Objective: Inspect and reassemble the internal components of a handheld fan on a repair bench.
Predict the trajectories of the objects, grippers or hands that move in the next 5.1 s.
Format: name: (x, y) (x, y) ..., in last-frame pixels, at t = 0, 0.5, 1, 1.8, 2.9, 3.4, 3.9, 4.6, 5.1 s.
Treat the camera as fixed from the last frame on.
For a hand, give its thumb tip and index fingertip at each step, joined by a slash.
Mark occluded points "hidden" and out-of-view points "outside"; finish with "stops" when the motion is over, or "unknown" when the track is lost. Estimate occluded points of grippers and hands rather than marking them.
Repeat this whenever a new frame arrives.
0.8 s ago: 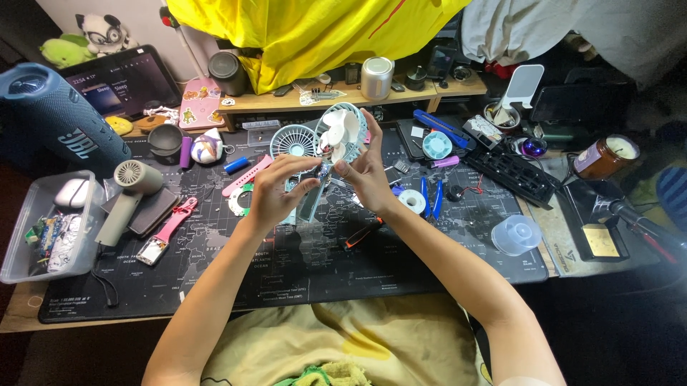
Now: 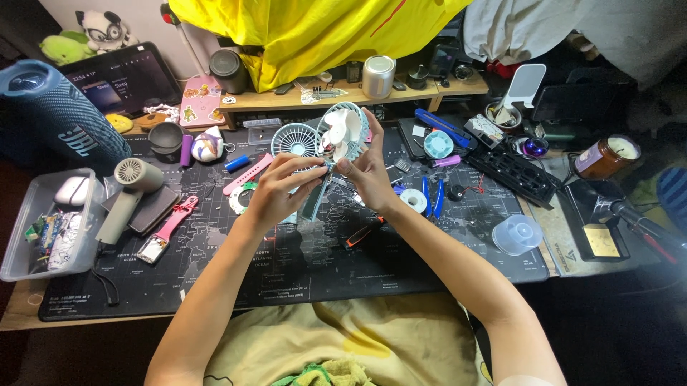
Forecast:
light blue handheld fan with exposed white blades: (337, 143) (337, 142) (333, 143) (326, 141) (326, 143) (326, 144) (326, 144) (312, 135) (310, 136)
left hand: (317, 177)/(328, 170) (317, 174)/(328, 168) (318, 176)/(321, 167) (317, 170)/(321, 165) (311, 169)/(320, 167) (312, 175)/(322, 168) (310, 173)/(320, 169) (304, 166)/(314, 162) (304, 162)/(313, 166)
right hand: (337, 159)/(367, 109) (337, 158)/(367, 109) (333, 163)/(362, 110) (333, 161)/(355, 113) (319, 169)/(344, 127) (319, 169)/(340, 133) (319, 170)/(341, 131) (326, 155)/(327, 137) (325, 157)/(320, 149)

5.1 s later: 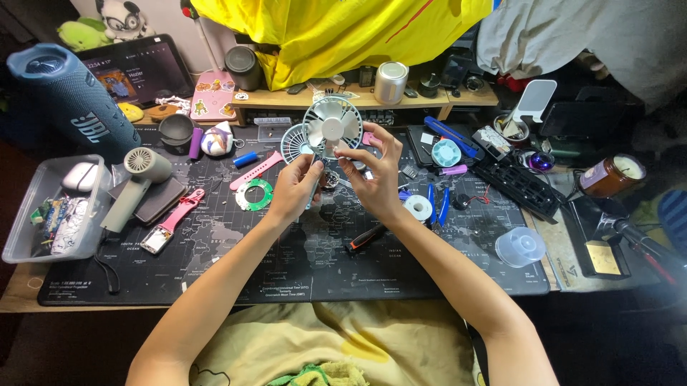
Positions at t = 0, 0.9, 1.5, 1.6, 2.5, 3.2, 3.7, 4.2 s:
light blue handheld fan with exposed white blades: (326, 137) (343, 148) (345, 152) (346, 153) (347, 158) (345, 167) (344, 173) (346, 174)
left hand: (318, 162)/(327, 167) (332, 174)/(333, 164) (337, 192)/(333, 162) (336, 192)/(336, 165) (332, 183)/(341, 170) (328, 183)/(331, 177) (331, 179)/(334, 172) (343, 200)/(338, 184)

